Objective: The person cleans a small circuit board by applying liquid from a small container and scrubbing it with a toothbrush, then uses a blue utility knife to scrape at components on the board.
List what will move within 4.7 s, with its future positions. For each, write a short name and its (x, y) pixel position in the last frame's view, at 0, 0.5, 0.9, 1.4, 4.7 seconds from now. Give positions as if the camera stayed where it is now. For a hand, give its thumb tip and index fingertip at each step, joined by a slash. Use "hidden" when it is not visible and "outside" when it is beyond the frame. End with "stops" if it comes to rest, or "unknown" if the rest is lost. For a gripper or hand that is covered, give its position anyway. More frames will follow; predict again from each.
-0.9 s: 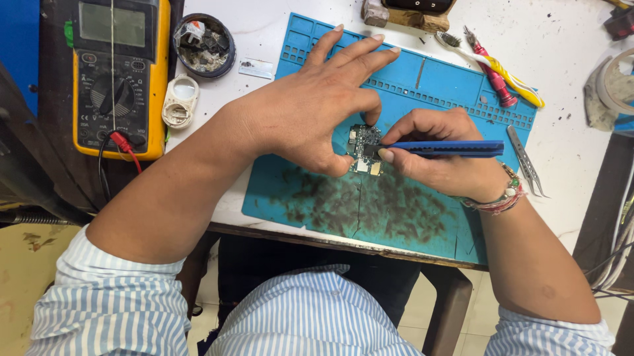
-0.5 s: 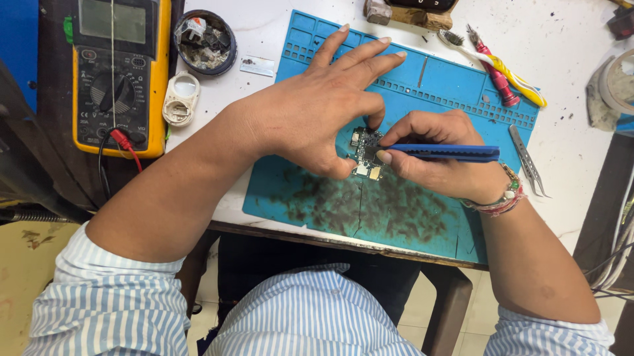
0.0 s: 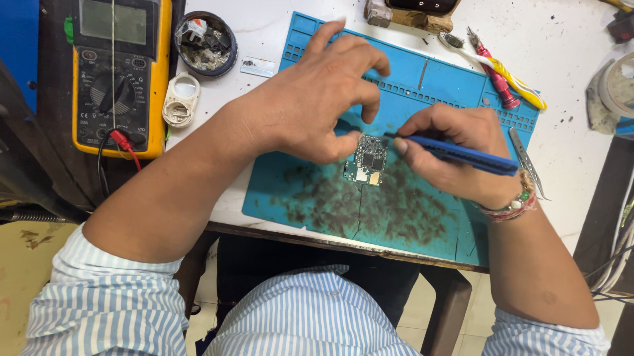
blue utility knife: (454, 153) (448, 157) (435, 162) (437, 166) (396, 106)
right hand: (400, 148)/(407, 138) (391, 159)/(385, 151) (385, 166)/(375, 156) (386, 167)/(377, 159) unknown

